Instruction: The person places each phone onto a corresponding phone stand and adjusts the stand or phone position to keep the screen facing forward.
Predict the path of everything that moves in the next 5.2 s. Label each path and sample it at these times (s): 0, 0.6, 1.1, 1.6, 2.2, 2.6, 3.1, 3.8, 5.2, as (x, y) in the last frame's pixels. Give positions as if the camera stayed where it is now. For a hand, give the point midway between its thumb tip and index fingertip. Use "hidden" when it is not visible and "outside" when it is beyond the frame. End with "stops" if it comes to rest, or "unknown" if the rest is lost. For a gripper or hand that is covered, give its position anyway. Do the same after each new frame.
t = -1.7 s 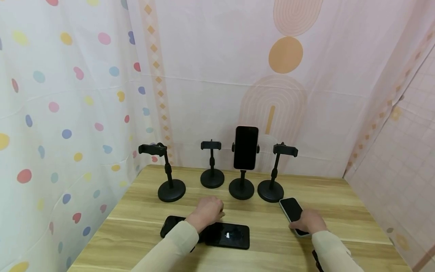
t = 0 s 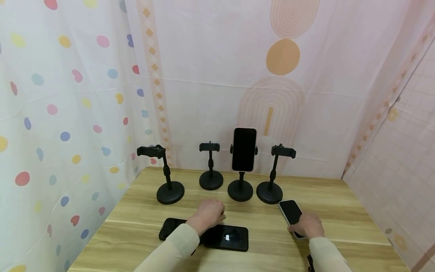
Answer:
phone in white case: (294, 218) (296, 221) (298, 222) (299, 220) (298, 209) (299, 202) (299, 193) (300, 185) (304, 173)
left hand: (212, 217) (213, 216) (214, 216) (215, 216) (216, 215) (218, 212) (224, 205) (239, 195) (264, 157)
right hand: (284, 225) (285, 228) (288, 231) (288, 229) (286, 221) (284, 213) (285, 201) (285, 193) (289, 179)

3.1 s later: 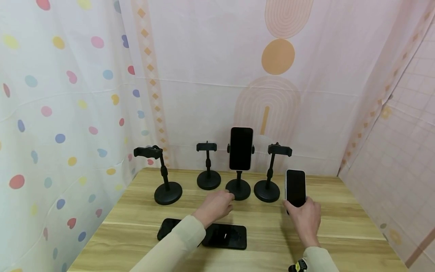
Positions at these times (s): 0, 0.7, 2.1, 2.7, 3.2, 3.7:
phone in white case: (296, 191) (296, 183) (301, 171) (295, 164) (290, 160) (286, 156)
left hand: (222, 204) (236, 194) (261, 156) (263, 152) (263, 153) (265, 156)
right hand: (282, 199) (282, 191) (286, 177) (280, 170) (274, 166) (269, 163)

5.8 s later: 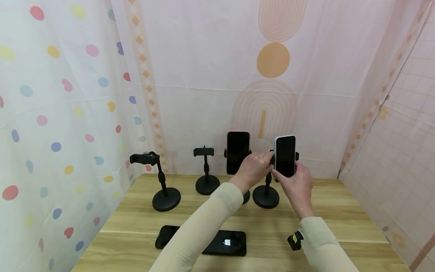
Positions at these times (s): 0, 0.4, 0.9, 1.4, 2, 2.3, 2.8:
left hand: (262, 158) (262, 155) (266, 155) (266, 155) (260, 151) stops
right hand: (271, 167) (270, 167) (272, 164) (278, 151) (277, 152) stops

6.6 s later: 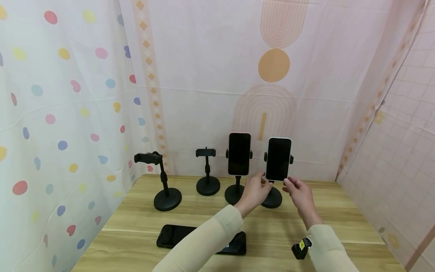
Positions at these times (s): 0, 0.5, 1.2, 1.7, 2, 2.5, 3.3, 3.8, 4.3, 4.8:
left hand: (258, 176) (255, 183) (243, 198) (229, 210) (222, 219) (205, 222) (192, 206) (187, 193) (187, 179) (188, 163)
right hand: (276, 178) (274, 185) (266, 197) (262, 209) (261, 218) (258, 226) (256, 229) (259, 231) (259, 232) (260, 234)

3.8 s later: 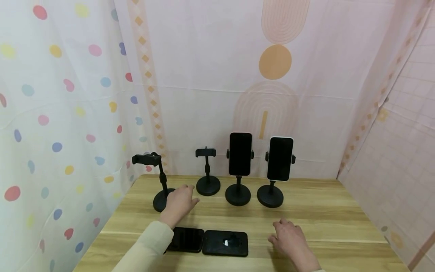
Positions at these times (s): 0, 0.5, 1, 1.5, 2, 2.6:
left hand: (187, 194) (186, 180) (187, 163) (194, 153) stops

